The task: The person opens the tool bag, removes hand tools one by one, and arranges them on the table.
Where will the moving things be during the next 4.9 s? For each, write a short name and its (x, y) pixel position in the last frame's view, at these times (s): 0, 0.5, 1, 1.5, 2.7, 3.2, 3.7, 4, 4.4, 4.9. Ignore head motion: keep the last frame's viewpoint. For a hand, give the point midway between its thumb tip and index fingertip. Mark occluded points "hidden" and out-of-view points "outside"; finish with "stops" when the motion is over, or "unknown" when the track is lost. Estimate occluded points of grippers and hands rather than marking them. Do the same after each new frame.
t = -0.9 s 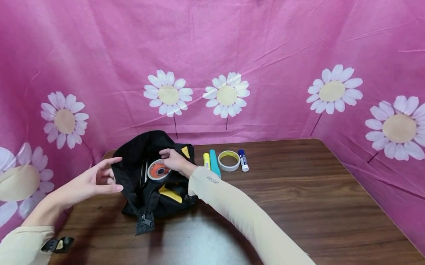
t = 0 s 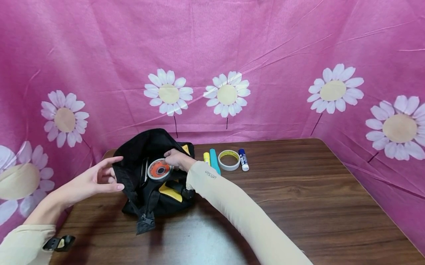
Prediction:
white tape roll with printed core: (159, 169) (156, 171) (155, 172) (152, 171) (152, 154) (166, 150) (188, 142) (207, 138) (232, 137) (257, 146)
right hand: (165, 160) (164, 165) (163, 165) (158, 163) (161, 145) (175, 141) (196, 134) (217, 131) (243, 130) (270, 141)

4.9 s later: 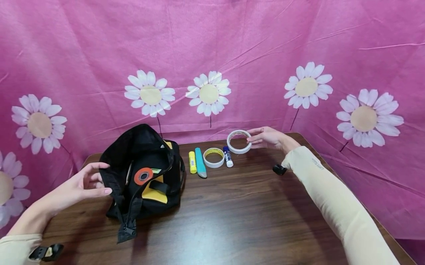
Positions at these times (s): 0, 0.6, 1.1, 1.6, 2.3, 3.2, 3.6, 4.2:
white tape roll with printed core: (239, 142) (243, 152) stops
right hand: (252, 137) (256, 149) (256, 151) (255, 152) (255, 150) (254, 139) (220, 121) (155, 126)

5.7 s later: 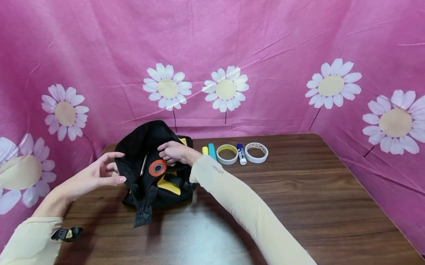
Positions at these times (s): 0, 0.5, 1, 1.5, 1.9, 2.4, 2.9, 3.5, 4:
light green scissors: (171, 164) (171, 164) (171, 164) (168, 165) (166, 165) (164, 165) (157, 164) (152, 165) (154, 159)
right hand: (161, 153) (149, 143) (164, 157) (167, 166) (166, 169) (160, 164) (155, 157) (149, 157) (149, 149)

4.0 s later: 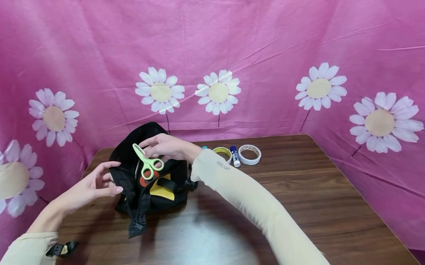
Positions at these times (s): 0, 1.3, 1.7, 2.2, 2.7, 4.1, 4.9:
light green scissors: (147, 163) (270, 154) (273, 158) (271, 159) (270, 159) (265, 161) (264, 160)
right hand: (142, 152) (274, 145) (277, 151) (274, 152) (275, 153) (272, 152) (246, 127)

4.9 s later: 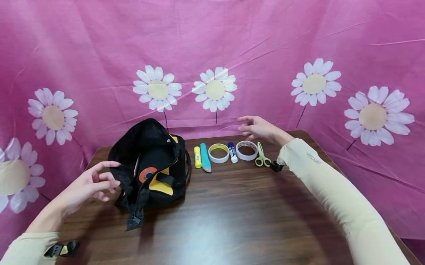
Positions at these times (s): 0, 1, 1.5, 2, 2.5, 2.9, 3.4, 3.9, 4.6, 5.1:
right hand: (242, 124) (182, 121) (154, 124) (136, 140) (140, 154) (146, 165) (148, 165) (150, 171) (150, 174) (147, 173)

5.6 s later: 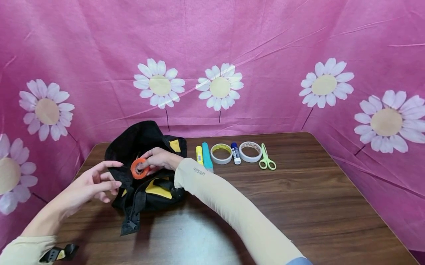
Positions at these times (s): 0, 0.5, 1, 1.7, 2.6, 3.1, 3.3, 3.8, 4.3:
orange tape roll: (140, 168) (138, 163) (136, 157) (151, 147) (184, 138) (213, 132) (225, 131) (255, 133) (279, 141)
right hand: (139, 168) (137, 161) (136, 154) (152, 143) (186, 134) (217, 128) (229, 127) (261, 130) (287, 139)

